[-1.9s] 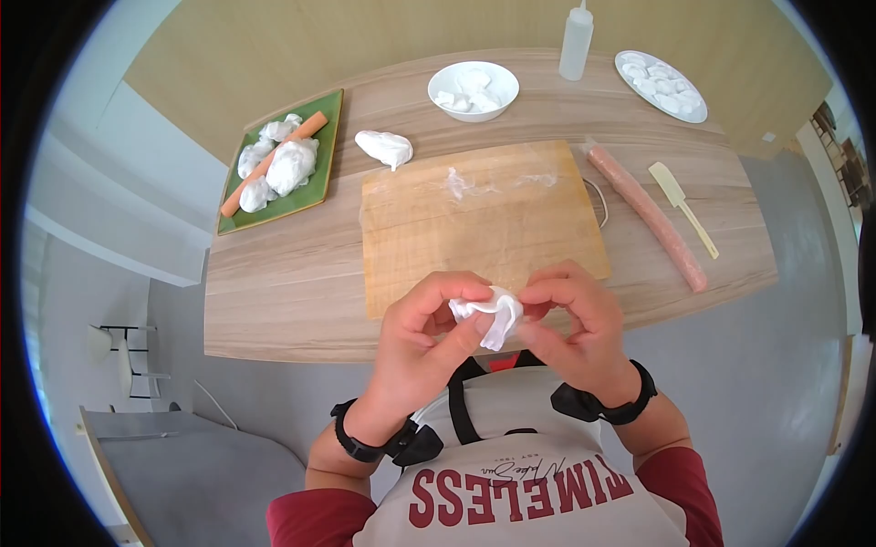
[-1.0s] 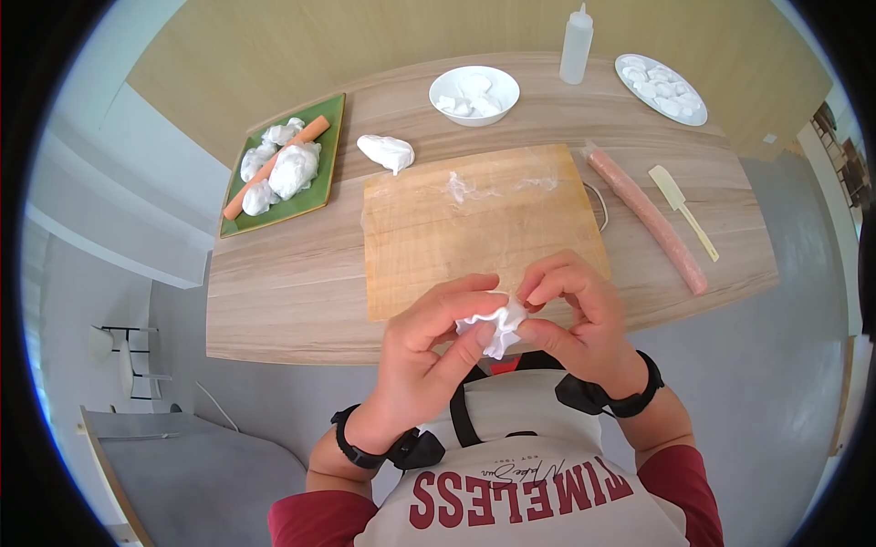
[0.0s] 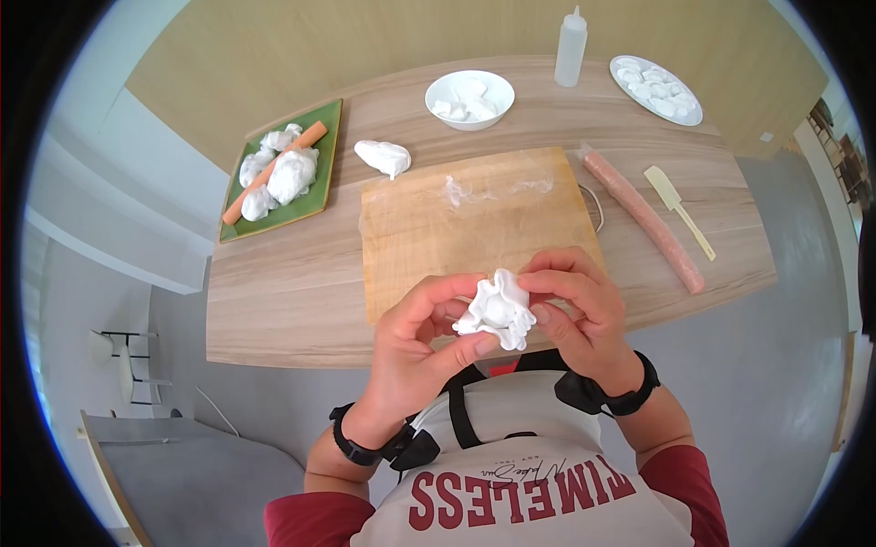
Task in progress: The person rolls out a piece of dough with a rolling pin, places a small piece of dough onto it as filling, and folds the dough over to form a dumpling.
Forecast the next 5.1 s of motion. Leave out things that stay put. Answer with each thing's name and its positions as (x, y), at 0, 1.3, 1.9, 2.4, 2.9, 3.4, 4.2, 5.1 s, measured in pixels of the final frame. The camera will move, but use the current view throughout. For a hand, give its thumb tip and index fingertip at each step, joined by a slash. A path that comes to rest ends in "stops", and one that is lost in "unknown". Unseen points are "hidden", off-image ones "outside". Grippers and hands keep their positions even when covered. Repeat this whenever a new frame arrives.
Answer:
pleated white dumpling: (497, 310) (501, 314) (505, 313) (510, 327) (510, 319) (511, 297) (506, 299) (500, 283)
left hand: (493, 344)/(481, 277) (489, 343)/(482, 278) (494, 343)/(487, 287) (505, 359)/(503, 282) (505, 351)/(498, 274) (508, 324)/(516, 259) (500, 318)/(506, 265) (492, 303)/(491, 248)
right hand: (532, 306)/(522, 279) (530, 309)/(522, 289) (533, 304)/(520, 285) (542, 319)/(522, 294) (545, 325)/(527, 298) (538, 284)/(534, 271) (534, 291)/(531, 280) (511, 314)/(509, 256)

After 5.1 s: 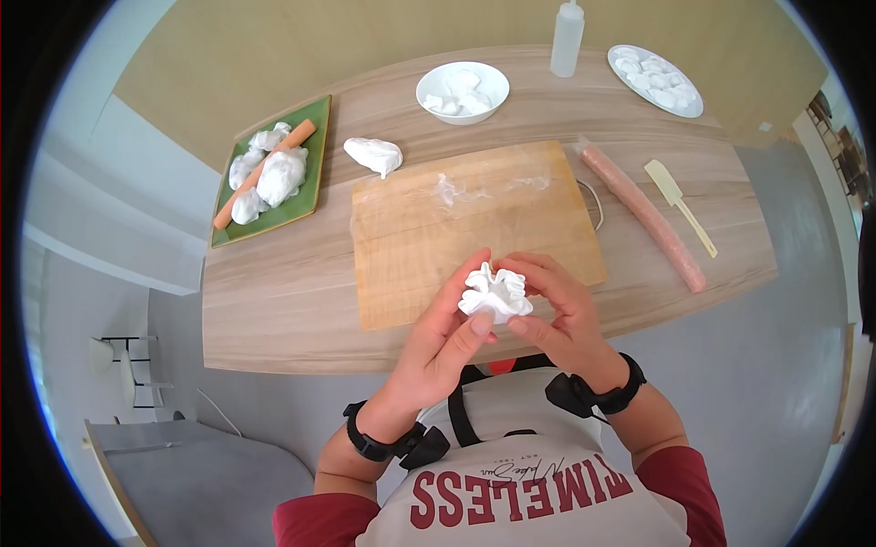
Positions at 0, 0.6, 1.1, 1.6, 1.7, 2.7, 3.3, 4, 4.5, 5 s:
pleated white dumpling: (495, 294) (491, 296) (498, 295) (498, 297) (498, 296) (490, 306) (489, 312) (491, 310) (492, 305) (493, 280)
left hand: (488, 317)/(486, 256) (491, 328)/(480, 258) (501, 335)/(485, 270) (506, 340)/(475, 258) (502, 343)/(477, 258) (505, 341)/(477, 275) (500, 338)/(479, 282) (513, 339)/(492, 275) (512, 341)/(491, 276) (504, 316)/(488, 246)
right hand: (507, 327)/(505, 265) (513, 324)/(513, 291) (516, 318)/(518, 299) (522, 313)/(540, 263) (522, 313)/(538, 265) (524, 330)/(527, 309) (522, 332)/(513, 301) (522, 329)/(516, 305) (516, 329)/(520, 265) (519, 301)/(512, 250)

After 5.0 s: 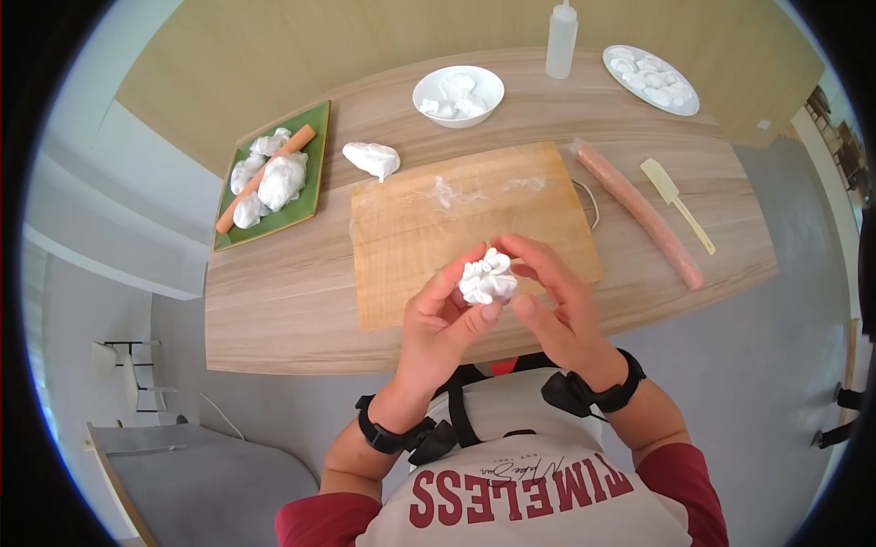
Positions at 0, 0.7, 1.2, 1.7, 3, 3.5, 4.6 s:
pleated white dumpling: (487, 279) (481, 267) (470, 272) (461, 249) (482, 83) (473, 85) (480, 80)
left hand: (499, 314)/(482, 246) (482, 299)/(469, 240) (477, 301)/(456, 243) (451, 290)/(434, 226) (383, 321)/(377, 299) stops
right hand: (513, 299)/(506, 249) (505, 273)/(485, 237) (495, 284)/(474, 237) (457, 277)/(460, 221) (480, 90)/(479, 71) (477, 92)/(474, 73) (484, 106)/(478, 93)

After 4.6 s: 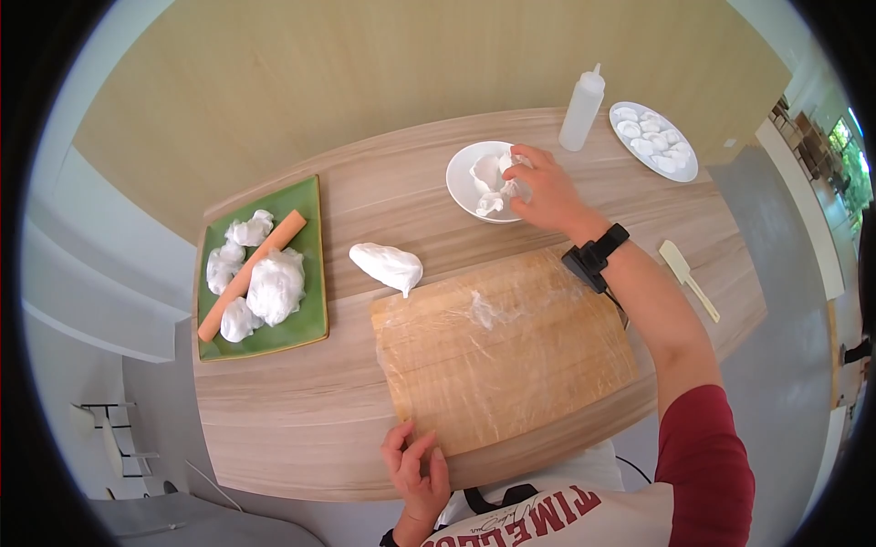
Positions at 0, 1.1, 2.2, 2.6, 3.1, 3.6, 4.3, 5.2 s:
pleated white dumpling: (509, 164) (532, 161) stops
white bowl: (493, 182) (517, 179) stops
oblong lump of white dough: (387, 265) (387, 265) (387, 265) (387, 265) (387, 265) (383, 250) (532, 444) (536, 447)
small white dough scrap: (489, 204) (489, 204) (552, 198) (544, 181) hidden hidden hidden hidden
right hand: (516, 197)/(509, 181) (547, 189)/(547, 174) (551, 209)/(543, 197) (554, 198)/(554, 182) (613, 346)/(609, 326) (619, 401)/(616, 381) (551, 435)/(536, 421) (546, 431)/(551, 423)

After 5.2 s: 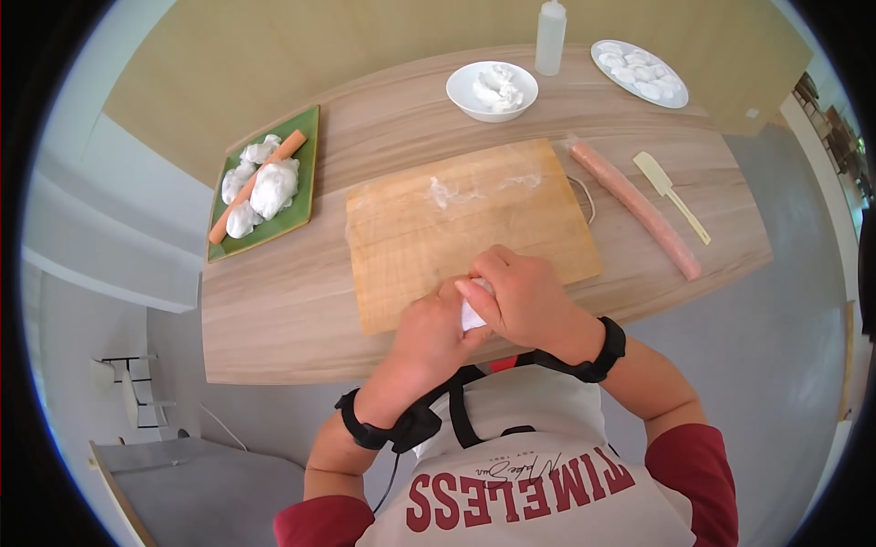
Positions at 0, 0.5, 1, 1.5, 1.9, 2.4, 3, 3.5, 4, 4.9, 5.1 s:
oblong lump of white dough: (471, 310) (463, 299) (469, 290) (468, 291) (445, 305) (447, 281) (453, 293) (441, 287) stops
left hand: (489, 328)/(471, 283) (482, 306)/(473, 291) (486, 304)/(461, 270) (486, 301)/(469, 269) (473, 299)/(467, 291) (461, 271)/(452, 247) (455, 297)/(471, 258) (466, 303)/(465, 262) (452, 295)/(455, 255) (466, 300)/(461, 258) (472, 304)/(469, 260)
right hand: (470, 279)/(480, 276) (479, 248)/(482, 250) (479, 260)/(487, 263) (473, 260)/(481, 260) (482, 277)/(476, 252) (489, 259)/(479, 260) (488, 287)/(482, 281) (483, 294)/(469, 266) (486, 276)/(480, 266) (474, 271)/(481, 271) (473, 272)/(481, 261)

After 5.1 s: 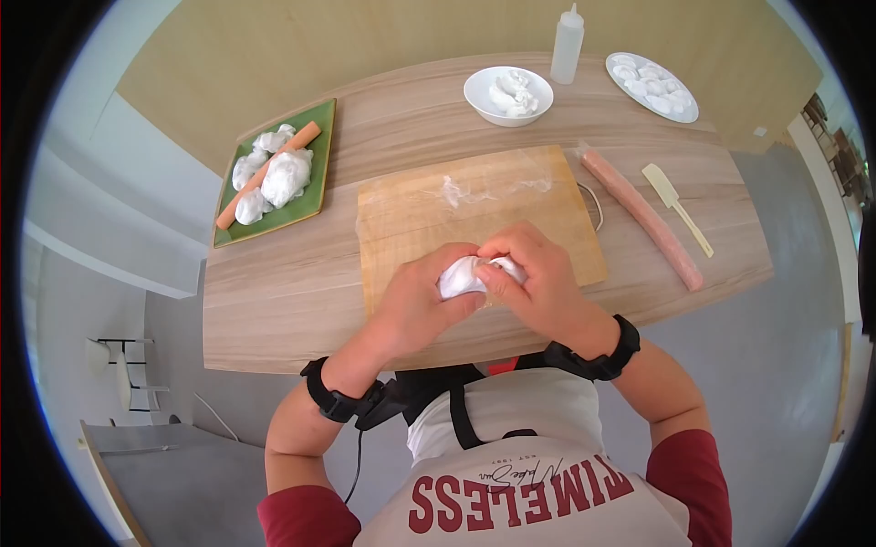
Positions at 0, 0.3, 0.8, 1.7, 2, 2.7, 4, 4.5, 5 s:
oblong lump of white dough: (456, 280) (454, 290) (459, 292) (386, 168) (382, 154) stops
small ball of white dough: (506, 269) (501, 287) (523, 260) (535, 258) (532, 263) (516, 249) hidden (479, 285) hidden
left hand: (481, 300)/(480, 257) (484, 285)/(482, 253) (458, 244)/(486, 256) (407, 171)/(403, 163) (397, 163)/(395, 145) (443, 211)/(462, 197) (466, 256)/(505, 234) (439, 240)/(494, 229) (446, 252)/(479, 233)
right hand: (484, 269)/(493, 258) (485, 284)/(493, 277) (498, 255)/(500, 245) (531, 222)/(514, 217) (523, 231)/(508, 229) (524, 206)/(497, 209) (450, 261)/(453, 190) (516, 251)/(487, 193) (445, 290)/(443, 211)

